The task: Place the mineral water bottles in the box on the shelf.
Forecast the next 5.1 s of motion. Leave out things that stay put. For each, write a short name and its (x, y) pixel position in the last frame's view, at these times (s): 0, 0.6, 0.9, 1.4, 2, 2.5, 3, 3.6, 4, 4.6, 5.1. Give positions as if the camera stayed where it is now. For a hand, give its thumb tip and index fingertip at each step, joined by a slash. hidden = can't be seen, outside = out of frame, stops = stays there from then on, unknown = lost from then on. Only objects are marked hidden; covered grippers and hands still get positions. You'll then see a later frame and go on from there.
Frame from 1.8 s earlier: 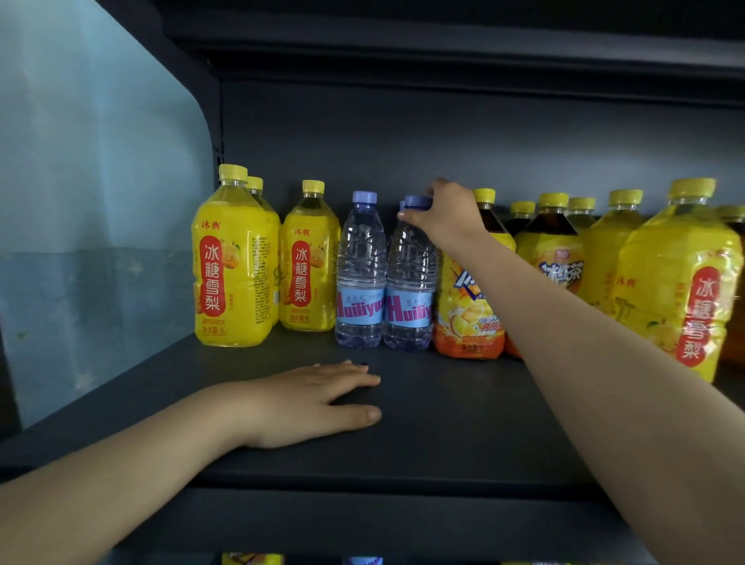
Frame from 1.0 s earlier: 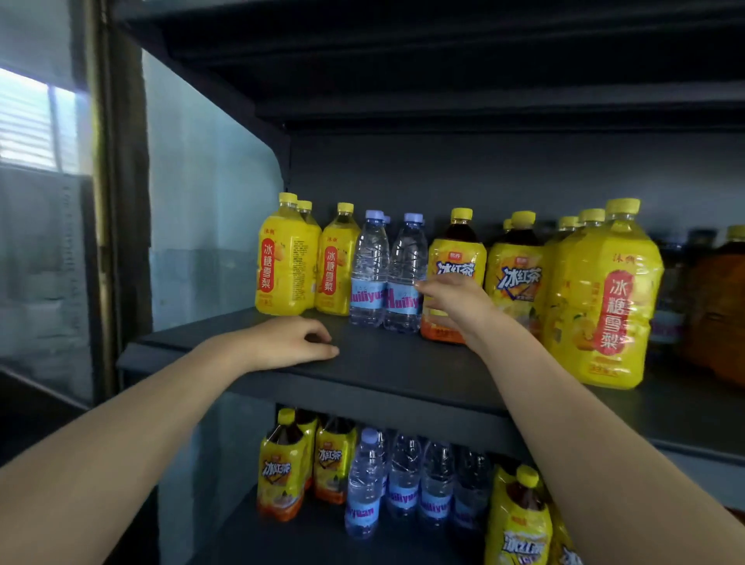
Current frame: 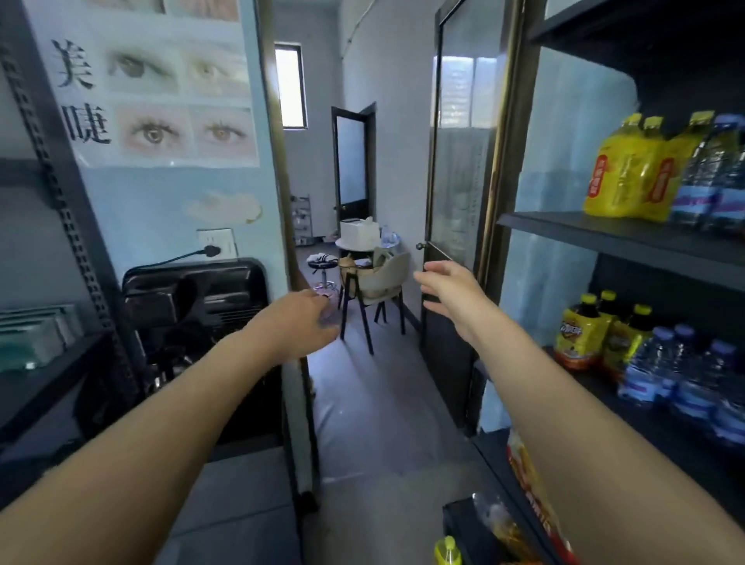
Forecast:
small water bottle with blue cap: hidden outside outside outside outside outside outside outside outside (463, 475) (738, 527)
left hand: (338, 320)/(331, 307) (232, 507)/(224, 478) outside/(247, 556) outside outside outside outside outside outside (358, 441)/(354, 411) (525, 395)/(507, 366)
right hand: (414, 272)/(421, 265) (326, 408)/(337, 390) (330, 492)/(337, 470) outside outside outside outside outside outside (465, 423)/(469, 411) outside

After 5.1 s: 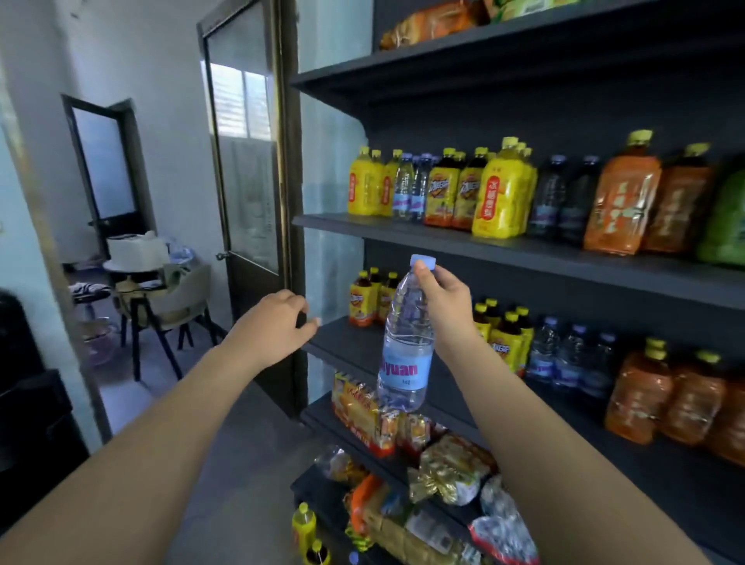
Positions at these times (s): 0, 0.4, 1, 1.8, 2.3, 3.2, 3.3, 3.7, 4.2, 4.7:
small water bottle with blue cap: (409, 338) (470, 294) (538, 218) (543, 194) (543, 198) stops
left hand: (320, 314)/(308, 305) (389, 277)/(380, 273) (469, 207)/(462, 210) (508, 235)/(510, 238) (508, 245)/(519, 244) stops
right hand: (414, 262)/(405, 267) (477, 221)/(469, 241) (545, 141)/(550, 156) (554, 136)/(554, 148) (552, 150)/(549, 160) (540, 188)/(556, 184) (540, 187)/(555, 184) (539, 190)/(555, 187) stops

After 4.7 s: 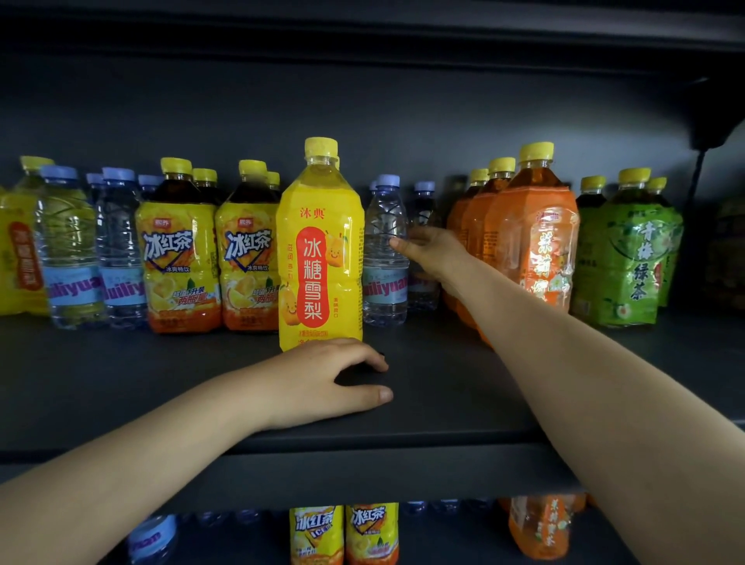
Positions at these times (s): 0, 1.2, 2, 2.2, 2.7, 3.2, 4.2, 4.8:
left hand: (398, 395)/(401, 366) outside/(72, 503) unknown
right hand: (389, 241)/(404, 233) (321, 322)/(324, 305) unknown

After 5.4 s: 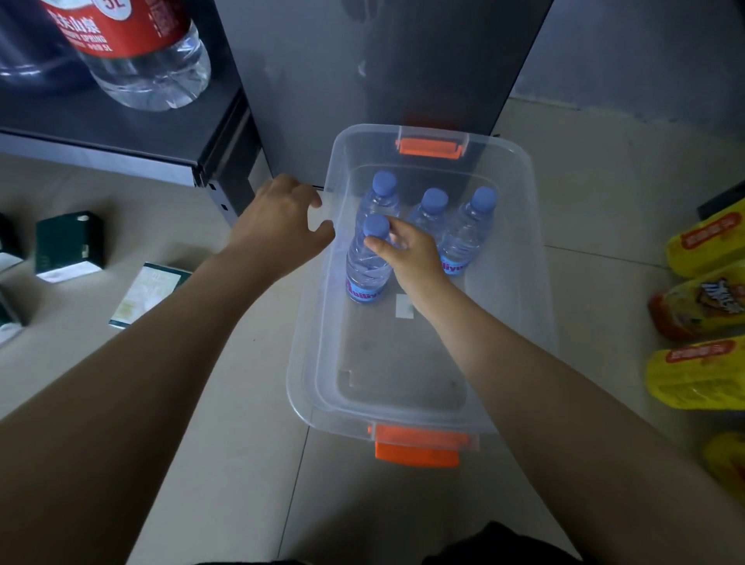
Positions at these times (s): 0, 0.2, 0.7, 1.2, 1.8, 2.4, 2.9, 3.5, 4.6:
small water bottle with blue cap: (369, 261) (385, 256) outside hidden hidden hidden hidden hidden hidden
left hand: (330, 215)/(317, 196) (333, 203)/(321, 183) outside unknown
right hand: (368, 234)/(370, 226) (388, 223)/(390, 221) outside unknown

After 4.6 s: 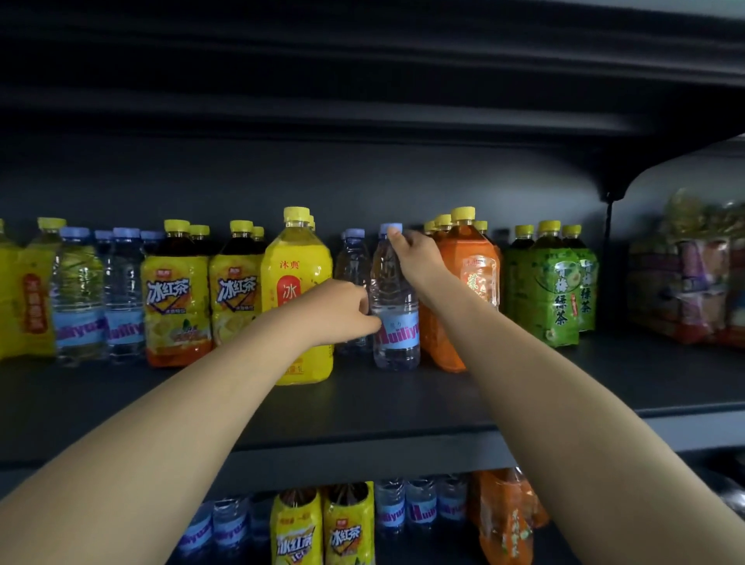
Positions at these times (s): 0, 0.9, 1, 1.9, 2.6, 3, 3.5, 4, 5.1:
left hand: (381, 318)/(365, 318) (332, 339)/(318, 337) (331, 339)/(318, 337) (299, 345)/(290, 348) (268, 358)/(254, 360) (226, 379)/(213, 382) outside unknown
right hand: (387, 226)/(389, 243) (379, 296)/(410, 282) (390, 295)/(406, 290) (412, 308)/(409, 301) (370, 317)/(398, 306) (365, 318)/(372, 316) (365, 389)/(363, 369) unknown

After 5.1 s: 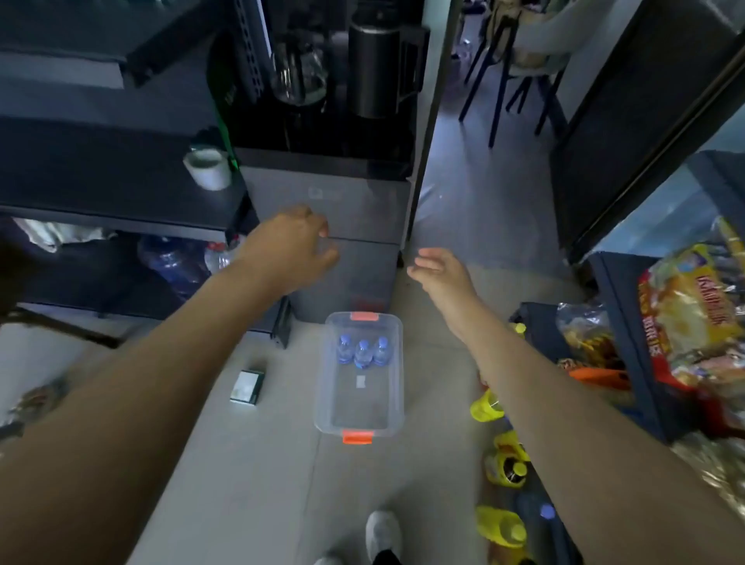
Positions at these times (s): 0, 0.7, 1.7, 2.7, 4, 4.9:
small water bottle with blue cap: (382, 352) (382, 352) (377, 353) (446, 299) hidden outside
left hand: (335, 240)/(320, 225) (342, 320)/(333, 315) (351, 339)/(348, 332) (414, 260)/(401, 249) unknown
right hand: (408, 270)/(417, 254) (379, 344)/(384, 335) (376, 345)/(379, 341) (453, 273)/(465, 271) unknown

